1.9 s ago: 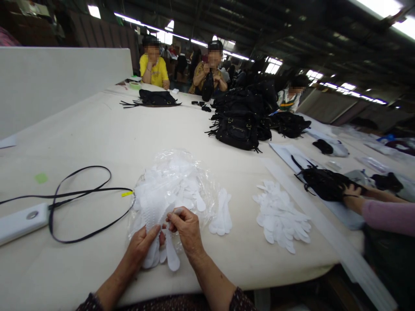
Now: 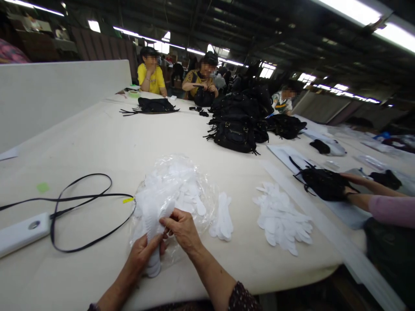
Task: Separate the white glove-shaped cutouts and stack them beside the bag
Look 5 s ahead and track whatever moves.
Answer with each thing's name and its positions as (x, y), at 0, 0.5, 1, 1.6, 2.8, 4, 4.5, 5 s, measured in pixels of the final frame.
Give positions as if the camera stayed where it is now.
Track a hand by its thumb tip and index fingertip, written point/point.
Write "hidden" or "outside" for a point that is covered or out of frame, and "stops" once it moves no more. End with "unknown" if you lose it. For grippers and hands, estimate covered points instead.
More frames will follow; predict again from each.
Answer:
white cutout strip: (165, 220) (165, 225) (169, 234) (164, 241) (163, 244) (153, 251) (169, 236) (161, 242)
left hand: (162, 232)/(164, 244) (160, 229)/(163, 240) (155, 226)/(161, 229) (160, 229)/(161, 243) (155, 227)/(158, 239) (160, 231)/(162, 241) (157, 228)/(161, 233) (160, 230)/(162, 237)
right hand: (161, 219)/(163, 223) (167, 212)/(162, 215) (182, 208)/(180, 206) (168, 217)/(168, 222) (173, 223)/(170, 224) (166, 220)/(172, 216) (182, 210)/(184, 211) (167, 221)/(169, 220)

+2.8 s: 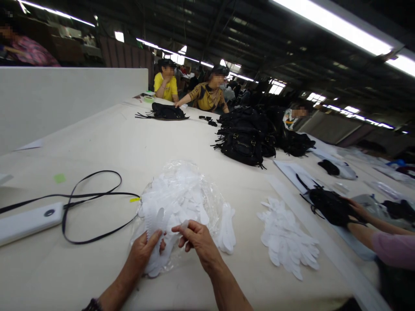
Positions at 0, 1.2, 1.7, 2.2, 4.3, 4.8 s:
small stack of white cutouts: (226, 230) (226, 230) (226, 230) (226, 230) (227, 228) (236, 231)
white cutout strip: (169, 248) (158, 254) (175, 240) (167, 245) hidden hidden
right hand: (179, 227)/(176, 228) (174, 223)/(178, 221) (189, 215)/(190, 217) (174, 225)/(176, 224) (217, 230)/(226, 215) (228, 228)/(233, 216)

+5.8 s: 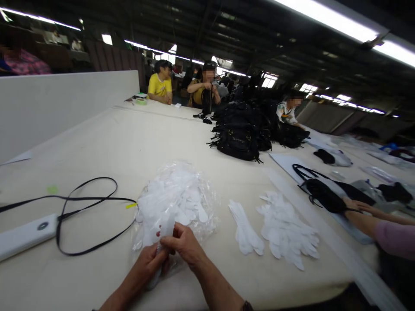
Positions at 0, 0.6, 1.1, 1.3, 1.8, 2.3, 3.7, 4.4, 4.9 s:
bundle of white cutouts: (160, 248) (163, 256) (163, 259) (166, 240) (165, 243) (165, 247) (164, 252) (162, 262) (161, 262)
left hand: (169, 244)/(168, 262) (170, 244)/(175, 240) (171, 244)/(173, 255) (170, 237)/(172, 235) (171, 240)/(174, 247) (171, 241)/(173, 248) (171, 247)/(173, 259) (169, 247)/(171, 260) (169, 248)/(169, 261)
right hand: (162, 238)/(161, 231) (162, 235)/(159, 229) (169, 232)/(161, 232) (169, 227)/(166, 218) (175, 227)/(172, 225) (175, 231)/(177, 239) (178, 227)/(180, 233) (175, 232)/(170, 236) (172, 236)/(172, 237)

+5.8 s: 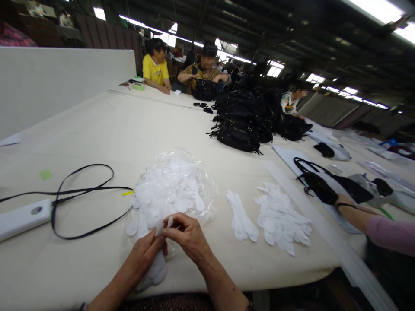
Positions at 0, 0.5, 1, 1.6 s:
left hand: (166, 232)/(165, 248) (164, 230)/(167, 237) (165, 233)/(166, 250) (164, 230)/(166, 239)
right hand: (164, 231)/(165, 224) (172, 222)/(171, 218) (173, 218)/(169, 224) (171, 221)/(169, 220)

